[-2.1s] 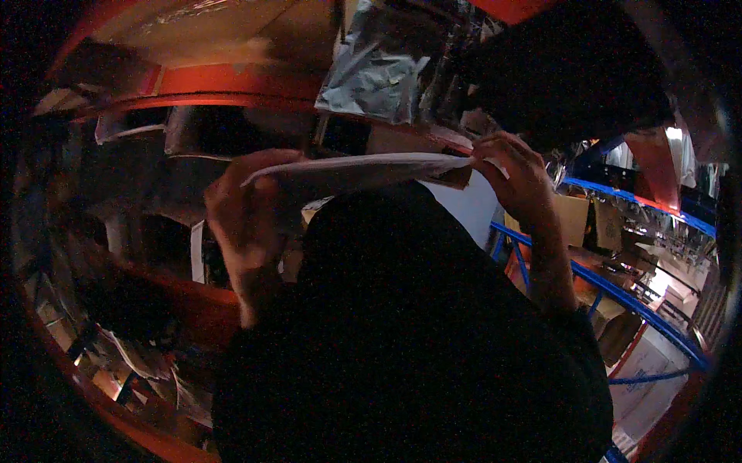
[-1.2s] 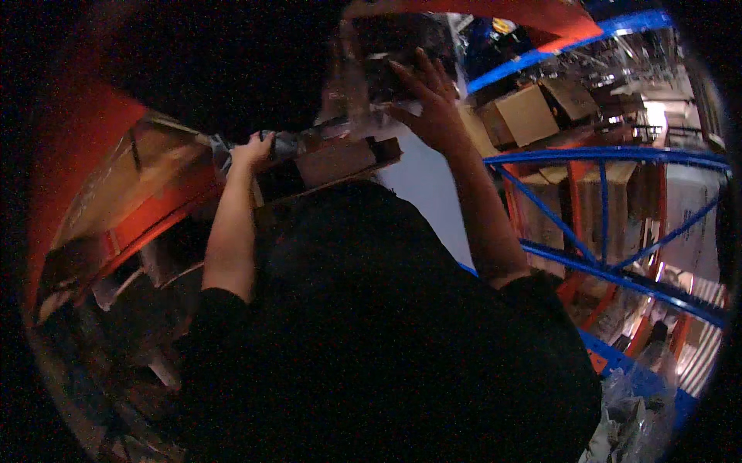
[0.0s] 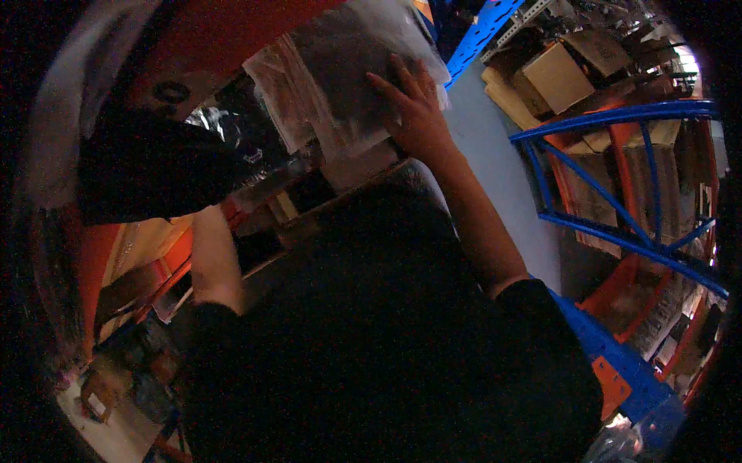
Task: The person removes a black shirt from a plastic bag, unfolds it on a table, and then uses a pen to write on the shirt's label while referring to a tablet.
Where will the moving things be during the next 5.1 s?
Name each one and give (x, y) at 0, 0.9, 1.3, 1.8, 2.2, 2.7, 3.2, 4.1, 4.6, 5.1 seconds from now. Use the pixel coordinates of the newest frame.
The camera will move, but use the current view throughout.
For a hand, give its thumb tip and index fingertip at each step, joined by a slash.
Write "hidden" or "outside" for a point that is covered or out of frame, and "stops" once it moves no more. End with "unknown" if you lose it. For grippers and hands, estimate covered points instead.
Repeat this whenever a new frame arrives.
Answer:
dark shirt in frosted bag: (348, 75) (312, 104) (331, 120) (326, 120) (318, 131) (316, 130) (259, 146) hidden hidden hidden
bagged dark shirt with yellow lettering: hidden (421, 68) (421, 68) (421, 68) (421, 68) (421, 68) (421, 68) (341, 120) (257, 142) (238, 123)
brownish shirt in frosted bag: hidden hidden hidden hidden hidden hidden hidden (382, 20) (382, 20) (359, 78)
left hand: (223, 150)/(207, 144) (267, 114)/(243, 97) (287, 148)/(296, 128) (276, 127)/(295, 115) (272, 143)/(284, 127) (257, 145)/(274, 130) (188, 145)/(181, 138) (299, 128)/(294, 113) (222, 140)/(205, 131) (258, 126)/(260, 120)
right hand: (390, 108)/(371, 80) (351, 147)/(348, 119) (373, 103)/(372, 74) (358, 132)/(346, 108) (351, 136)/(356, 126) (347, 143)/(345, 124) (391, 113)/(381, 86) (352, 205)/(337, 189) (391, 110)/(386, 81) (364, 134)/(343, 118)

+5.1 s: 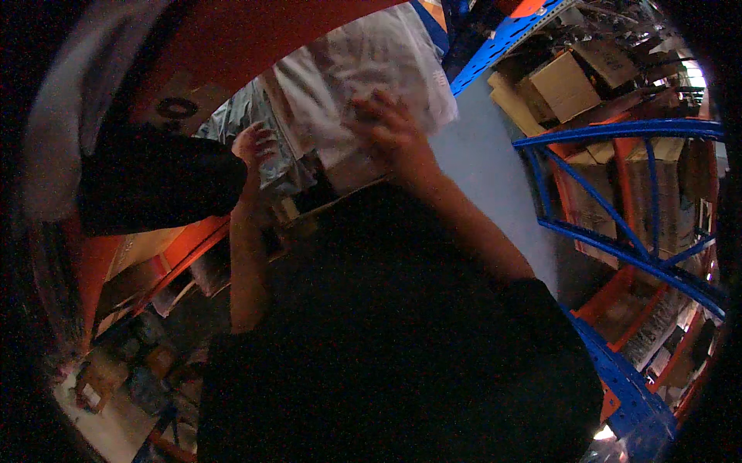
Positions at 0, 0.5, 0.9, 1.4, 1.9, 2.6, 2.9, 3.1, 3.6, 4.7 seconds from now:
brownish shirt in frosted bag: (365, 87) (332, 124) (263, 161) (243, 141) (243, 141) hidden hidden hidden hidden hidden
gray shirt in frosted bag: hidden (371, 80) (371, 80) (371, 80) (330, 136) (243, 142) (229, 123) hidden hidden hidden
pale shirt in frosted bag: hidden hidden hidden hidden (405, 74) (405, 74) (329, 111) (263, 148) (252, 134) (252, 134)
bagged cream shirt with red print: hidden hidden hidden hidden hidden hidden (356, 76) (356, 76) (356, 76) (312, 110)
left hand: (259, 130)/(262, 124) (302, 147)/(294, 133) (224, 147)/(210, 134) (253, 136)/(251, 131) (302, 128)/(293, 112) (253, 155)/(241, 146) (281, 125)/(269, 115) (220, 141)/(208, 134) (239, 170)/(230, 168) (246, 172)/(239, 164)
right hand: (368, 141)/(347, 125) (341, 154)/(335, 125) (368, 121)/(367, 87) (395, 139)/(365, 125) (349, 143)/(343, 105) (395, 138)/(373, 110) (354, 174)/(326, 159) (346, 156)/(329, 123) (359, 103)/(348, 83) (342, 152)/(318, 132)

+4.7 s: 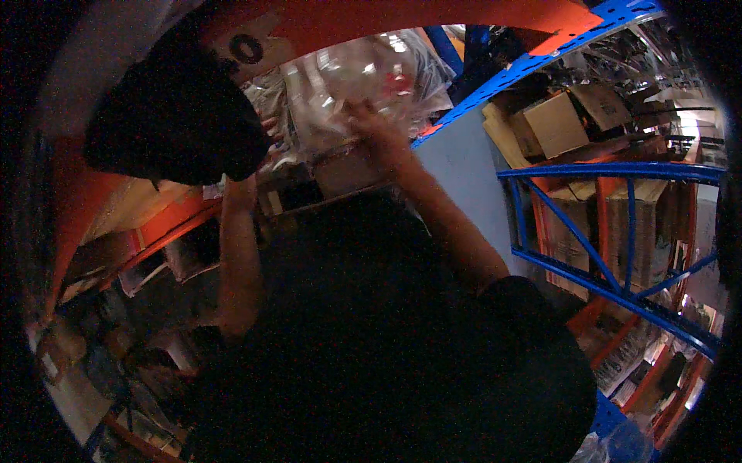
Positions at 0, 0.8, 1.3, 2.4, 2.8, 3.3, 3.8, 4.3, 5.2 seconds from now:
black shirt in frosted zip bag: hidden hidden (342, 118) (326, 130) (324, 134) (328, 129) (324, 131) (346, 133) (439, 147)
bagged cream shirt with red print: (345, 93) (293, 108) (263, 153) stops
white shirt in frosted bag: (427, 75) (374, 74) (408, 87) stops
left hand: (248, 149)/(242, 141) (294, 114)/(290, 103) (318, 142)/(304, 122) (302, 157)/(308, 140) (293, 148)/(302, 132) (310, 144)/(307, 123) (318, 144)/(315, 118) (329, 123)/(312, 113) (446, 135)/(452, 104)
right hand: (350, 147)/(332, 122) (363, 129)/(357, 112) (377, 105)/(402, 80) (350, 148)/(350, 133) (355, 166)/(334, 151) (360, 157)/(355, 134) (357, 171)/(344, 154) (420, 91)/(416, 84) (468, 138)/(464, 138)

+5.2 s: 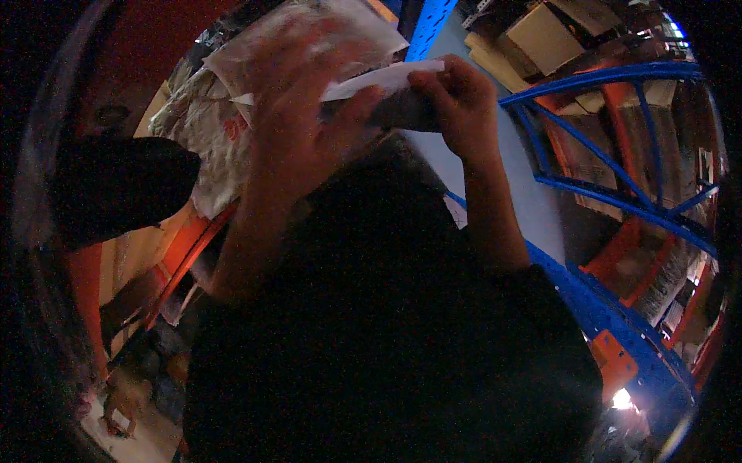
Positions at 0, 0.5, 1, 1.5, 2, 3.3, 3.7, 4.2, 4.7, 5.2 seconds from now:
black shirt in frosted zip bag: (383, 98) (401, 120) (392, 121) (396, 139) (418, 150) (361, 136) (415, 136) (389, 152) (283, 146) (281, 120)
left hand: (372, 86)/(362, 49) (304, 134)/(294, 124) (398, 134)/(388, 116) (368, 112)/(351, 92) (400, 154)/(393, 94) (352, 110)/(357, 69) (383, 170)/(384, 87) (346, 161)/(351, 145) (243, 108)/(272, 102) (206, 153)/(220, 137)
right hand: (411, 77)/(410, 78) (472, 88)/(465, 86) (449, 61)/(461, 55) (460, 120)/(444, 109) (454, 144)/(432, 129) (408, 188)/(392, 162) (429, 158)/(444, 149) (403, 137)/(398, 111) (274, 109)/(261, 90) (364, 117)/(355, 93)

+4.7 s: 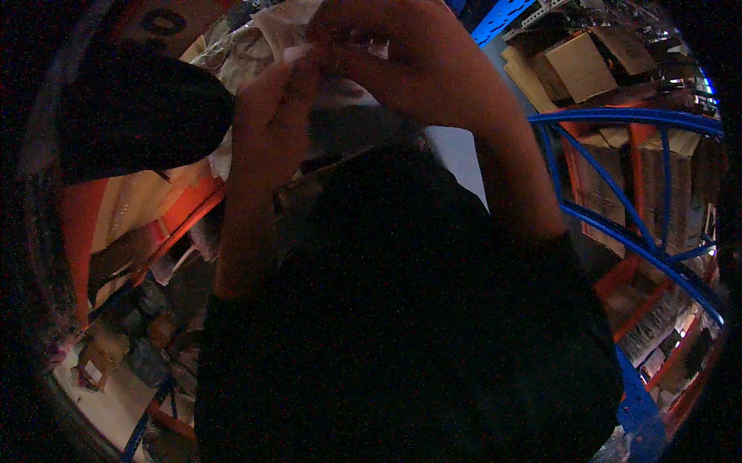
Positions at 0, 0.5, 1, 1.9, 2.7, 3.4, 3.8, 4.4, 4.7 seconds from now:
black shirt in frosted zip bag: (342, 110) (328, 89) (467, 149) (485, 125) (519, 172) (508, 85) (445, 100) (512, 165) (524, 147)
left hand: (311, 59)/(338, 64) (245, 106)/(261, 93) (419, 107)/(416, 91) (499, 112)/(488, 88) (525, 162)/(527, 116) (527, 192)/(532, 182) (537, 160)/(537, 145) (423, 169)/(418, 150) (476, 196)/(471, 172)
right hand: (341, 70)/(328, 49) (410, 105)/(403, 80) (549, 142)/(522, 132) (487, 198)/(497, 167) (528, 161)/(531, 145) (538, 147)/(540, 123) (542, 163)/(549, 156) (603, 191)/(600, 183) (583, 145)/(581, 129)

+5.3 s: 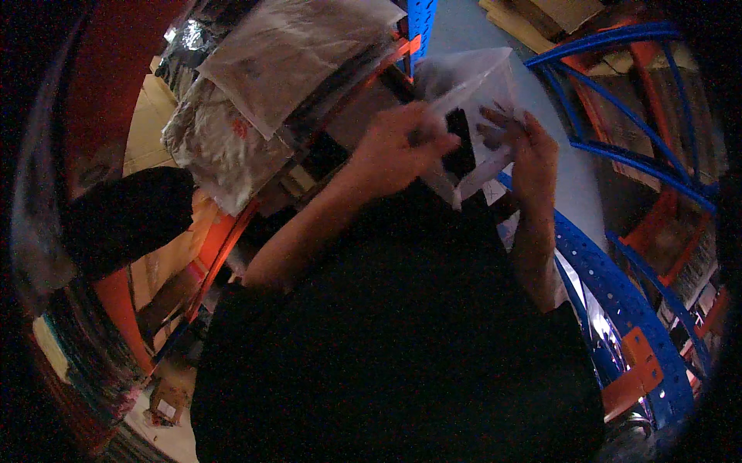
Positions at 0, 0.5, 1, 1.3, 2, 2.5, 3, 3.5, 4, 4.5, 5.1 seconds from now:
black shirt in frosted zip bag: (464, 122) (455, 125) (453, 125) (442, 121) (437, 124) (437, 116) (456, 124) (502, 144) (521, 153) (546, 158) (525, 97)
left hand: (452, 142)/(436, 136) (414, 122)/(418, 88) (423, 128)/(423, 74) (427, 127)/(439, 85) (404, 112)/(411, 77) (421, 137)/(438, 82) (425, 129)/(442, 98) (483, 164)/(469, 122) (471, 141)/(504, 124) (527, 142)/(536, 123) (524, 73)/(531, 70)
right hand: (503, 121)/(493, 107) (510, 122)/(500, 87) (510, 147)/(484, 112) (475, 143)/(461, 115) (491, 166)/(481, 154) (436, 143)/(464, 129) (474, 135)/(480, 126) (533, 159)/(521, 142) (530, 180)/(532, 161) (574, 179)/(561, 163) (527, 120)/(526, 112)

